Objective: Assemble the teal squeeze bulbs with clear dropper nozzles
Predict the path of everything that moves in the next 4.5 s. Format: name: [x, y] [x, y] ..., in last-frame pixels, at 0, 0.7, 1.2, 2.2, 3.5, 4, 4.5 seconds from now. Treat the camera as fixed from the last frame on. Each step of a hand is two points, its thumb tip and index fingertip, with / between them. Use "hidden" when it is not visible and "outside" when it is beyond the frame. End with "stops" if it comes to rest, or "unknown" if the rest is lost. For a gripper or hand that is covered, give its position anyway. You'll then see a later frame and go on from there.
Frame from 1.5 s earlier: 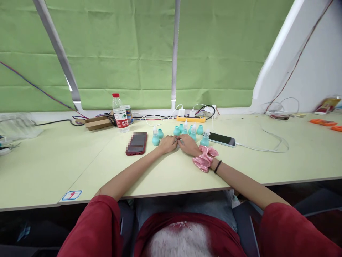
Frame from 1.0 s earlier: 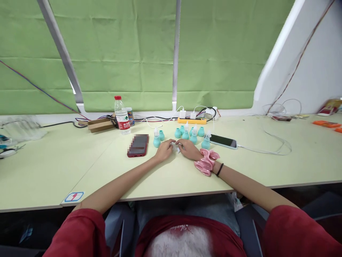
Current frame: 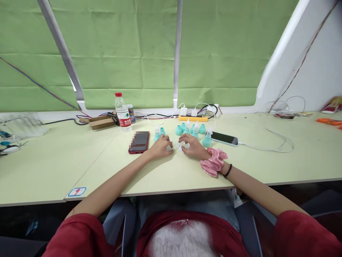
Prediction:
clear dropper nozzle: hidden hidden hidden [185, 144] [178, 147] stops
right hand: [184, 146]/[178, 143] [184, 144]/[180, 139] [184, 145]/[180, 143] [185, 146]/[181, 142] [178, 153]/[178, 154] [180, 151]/[177, 144] [180, 151]/[178, 142]

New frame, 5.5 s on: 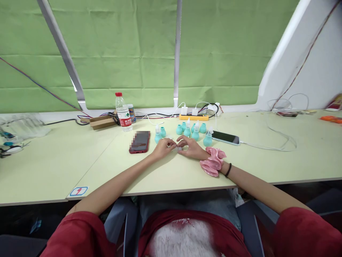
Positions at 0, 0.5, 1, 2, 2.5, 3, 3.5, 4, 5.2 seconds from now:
teal squeeze bulb: [163, 132] [163, 132] [163, 132] [163, 132] [163, 132] [163, 132] [163, 132] hidden [184, 147]
clear dropper nozzle: [179, 148] [179, 149] [178, 149] [177, 145] [176, 146] [176, 145] [172, 148] [170, 144] [174, 145]
left hand: [176, 145]/[177, 147] [177, 146]/[177, 147] [175, 150]/[177, 149] [178, 149]/[179, 144] [178, 151]/[179, 145] [179, 149]/[179, 146] [176, 152]/[176, 149] [174, 148]/[175, 143] [176, 146]/[177, 143]
right hand: [180, 152]/[178, 143] [179, 152]/[178, 147] [180, 151]/[177, 146] [180, 146]/[177, 142] [179, 148]/[176, 145] [178, 148]/[176, 144] [170, 132]/[168, 126] unknown

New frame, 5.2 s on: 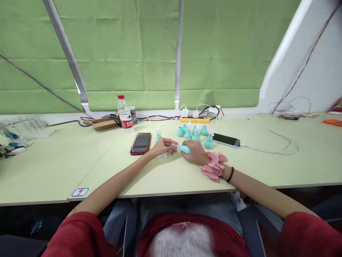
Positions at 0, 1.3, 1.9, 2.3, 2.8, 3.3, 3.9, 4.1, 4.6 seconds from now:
teal squeeze bulb: [185, 149] [187, 145] [187, 144] [187, 151] [186, 150] [186, 150] [187, 149] [187, 149] [189, 155]
clear dropper nozzle: [175, 147] [178, 143] [182, 142] [182, 149] [179, 149] [179, 149] [180, 146] stops
thin clear dropper tip: hidden hidden hidden [170, 145] [173, 145] [172, 142] [176, 143] stops
left hand: [177, 148]/[178, 145] [174, 146]/[175, 142] [172, 153]/[175, 147] [162, 150]/[169, 145] [172, 151]/[173, 143] [173, 144]/[172, 140] [177, 142]/[174, 143] stops

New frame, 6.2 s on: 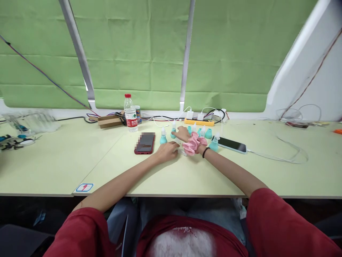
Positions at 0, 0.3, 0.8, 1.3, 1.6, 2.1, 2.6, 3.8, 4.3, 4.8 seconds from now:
left hand: [176, 151]/[180, 147] [173, 148]/[175, 148] [173, 153]/[172, 150] [179, 150]/[181, 141] [183, 150]/[181, 142] [184, 149]/[182, 142] [187, 146]/[185, 143] [188, 145]/[185, 144] [185, 147]/[184, 145] [180, 149]/[184, 142]

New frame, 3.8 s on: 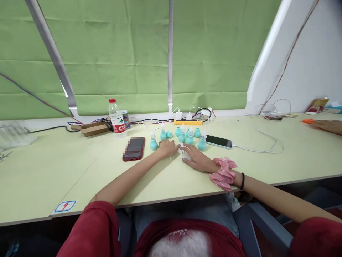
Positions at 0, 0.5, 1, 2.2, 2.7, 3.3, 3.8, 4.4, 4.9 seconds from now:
clear dropper nozzle: hidden hidden hidden [179, 153] [190, 165] [190, 165] [190, 165] [183, 159] [179, 156]
left hand: [178, 147]/[175, 146] [174, 149]/[174, 148] [170, 152]/[173, 145] [169, 156]/[174, 149] [169, 154]/[172, 151] [173, 155]/[175, 155] [171, 152]/[173, 151] [172, 153]/[174, 151] [174, 154]/[174, 152]
right hand: [184, 159]/[180, 149] [177, 155]/[176, 146] [175, 155]/[172, 148] [177, 156]/[175, 152] [178, 151]/[180, 151] [178, 149]/[182, 151] [178, 152]/[179, 154] [174, 170]/[171, 166] [178, 160]/[173, 153]

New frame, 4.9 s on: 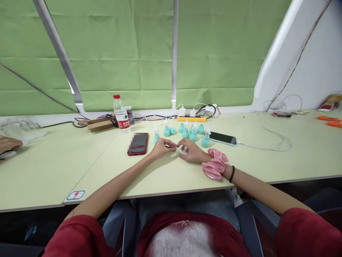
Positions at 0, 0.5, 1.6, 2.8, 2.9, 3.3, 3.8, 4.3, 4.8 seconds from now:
right hand: [181, 155]/[176, 148] [185, 155]/[179, 153] [182, 150]/[176, 151] [180, 155]/[182, 156] [180, 155]/[183, 156] [180, 156]/[182, 156] [180, 154]/[182, 157] [180, 154]/[182, 156] [180, 155]/[180, 154]

